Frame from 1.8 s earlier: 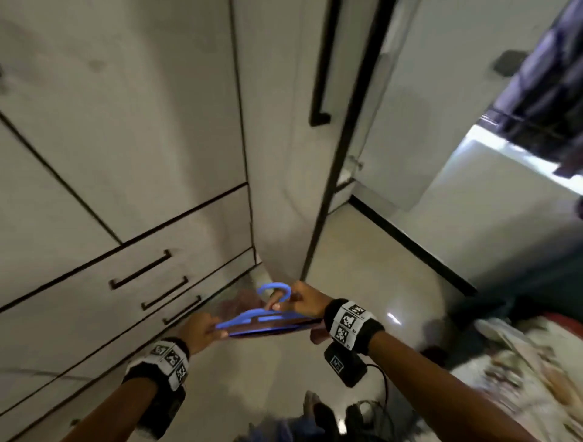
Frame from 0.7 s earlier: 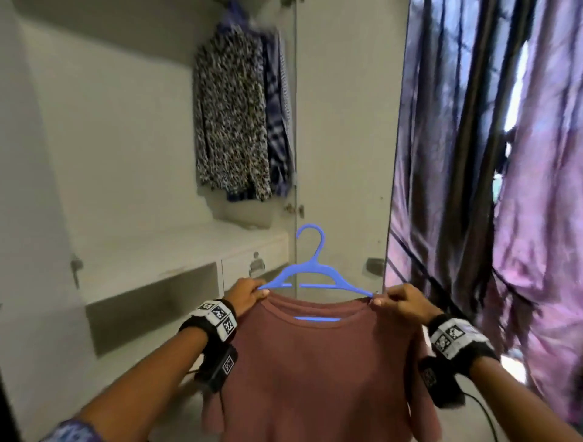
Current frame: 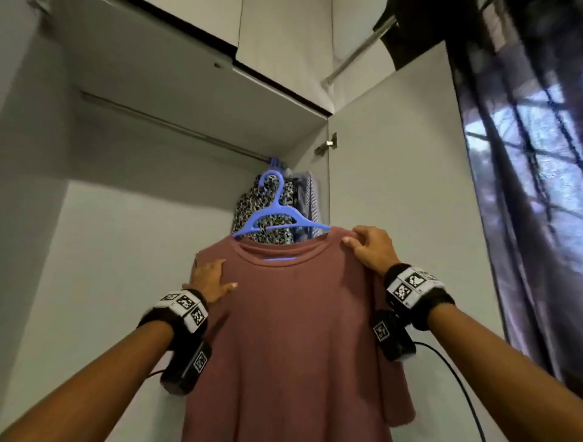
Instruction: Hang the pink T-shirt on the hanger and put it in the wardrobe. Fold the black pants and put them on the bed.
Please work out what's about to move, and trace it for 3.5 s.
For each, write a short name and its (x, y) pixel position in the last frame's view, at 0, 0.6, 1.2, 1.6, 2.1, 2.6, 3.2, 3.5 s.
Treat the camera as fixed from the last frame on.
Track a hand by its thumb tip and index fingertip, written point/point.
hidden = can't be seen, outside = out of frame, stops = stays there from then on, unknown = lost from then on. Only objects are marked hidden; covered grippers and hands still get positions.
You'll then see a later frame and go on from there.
pink T-shirt: (291, 346) (268, 267) (253, 233) (255, 247) (257, 269) hidden hidden hidden
blue plastic hanger: (275, 209) (275, 182) (253, 179) (252, 188) (264, 205) hidden hidden hidden
left hand: (235, 283)/(221, 259) (241, 262)/(226, 248) (244, 234)/(230, 222) (246, 242)/(235, 232) (313, 290)/(305, 275) outside unknown
right hand: (344, 240)/(351, 246) (305, 191)/(310, 193) (274, 177)/(278, 182) (274, 182)/(277, 180) (323, 275)/(327, 256) outside unknown

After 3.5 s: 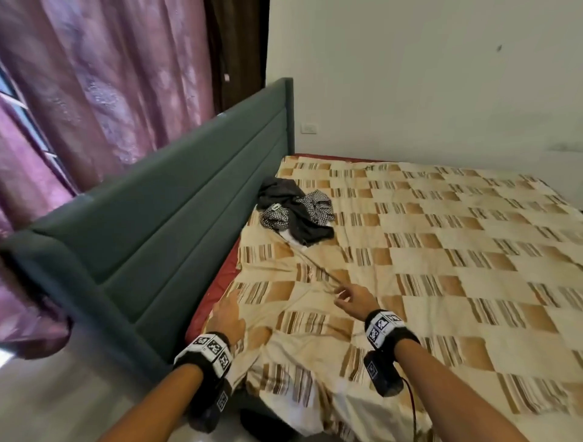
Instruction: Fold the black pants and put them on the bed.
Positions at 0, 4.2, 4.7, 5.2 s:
black pants: (299, 215) (299, 215) (288, 217) (277, 218)
left hand: (238, 319)/(237, 289) (239, 265)/(239, 263) unknown
right hand: (335, 301)/(336, 295) (297, 277)/(301, 273) unknown

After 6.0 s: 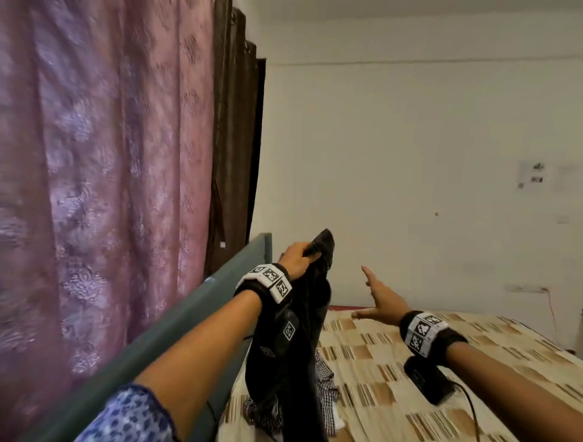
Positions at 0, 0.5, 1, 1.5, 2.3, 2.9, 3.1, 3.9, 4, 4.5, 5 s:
black pants: (293, 351) (314, 343) (355, 341) (387, 334) (392, 344) (396, 344) (403, 349) (395, 361) (394, 356) (394, 348) (363, 344)
left hand: (318, 254)/(317, 258) (318, 212)/(318, 213) (271, 249)/(289, 222) (305, 248)/(315, 243) (325, 240)/(327, 218) (359, 245)/(353, 251) (420, 243)/(414, 248) (423, 257)/(419, 233) (418, 252)/(411, 227) (379, 290)/(363, 268) (348, 350)/(338, 358)
right hand: (350, 315)/(362, 266) (371, 320)/(379, 272) (416, 266)/(427, 236) (463, 254)/(463, 241) (489, 228)/(498, 221) (462, 250)/(467, 242) (425, 243)/(434, 238) (436, 262)/(425, 242) (435, 253)/(430, 239) (410, 219)/(404, 206) (385, 214)/(381, 201)

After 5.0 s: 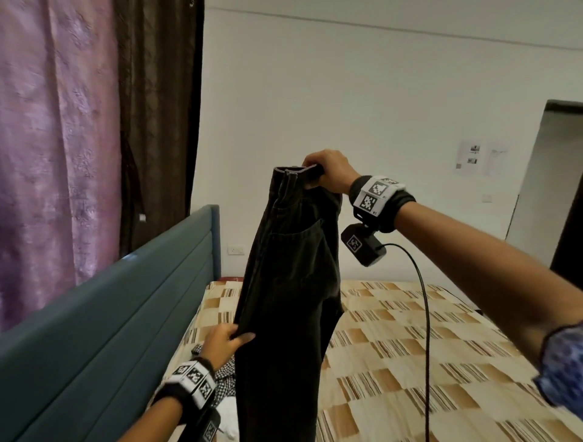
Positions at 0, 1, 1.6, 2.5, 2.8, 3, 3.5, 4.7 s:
black pants: (287, 324) outside outside outside outside outside outside outside
left hand: (259, 336)/(248, 344) outside outside outside outside outside outside outside
right hand: (306, 188)/(304, 173) (421, 401)/(419, 401) outside outside outside outside outside outside

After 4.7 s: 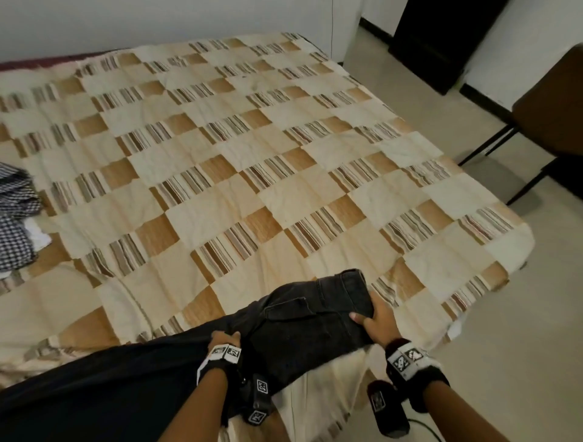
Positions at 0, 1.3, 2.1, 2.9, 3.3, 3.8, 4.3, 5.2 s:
black pants: (210, 365) (190, 321) hidden hidden outside (231, 347) (266, 340) (173, 380)
left hand: (240, 337)/(226, 342) (97, 304)/(114, 305) unknown
right hand: (350, 313)/(355, 296) (315, 213)/(325, 174) unknown

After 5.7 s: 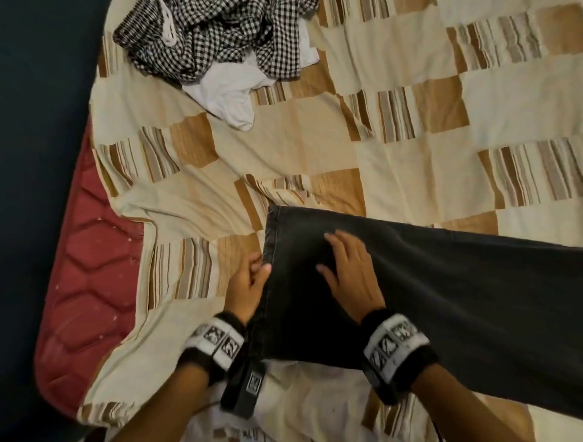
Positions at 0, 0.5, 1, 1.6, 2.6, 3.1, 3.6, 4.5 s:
black pants: (437, 305) (483, 322) (469, 320) (484, 312) (484, 312) outside outside (540, 323)
left hand: (267, 264)/(262, 255) (273, 321)/(257, 314) (271, 214)/(259, 208) (344, 310)/(319, 246) (582, 372)/(550, 317) outside outside outside
right hand: (318, 263)/(326, 234) (305, 343)/(315, 305) (438, 241)/(441, 238) (348, 305)/(356, 269) outside outside outside outside

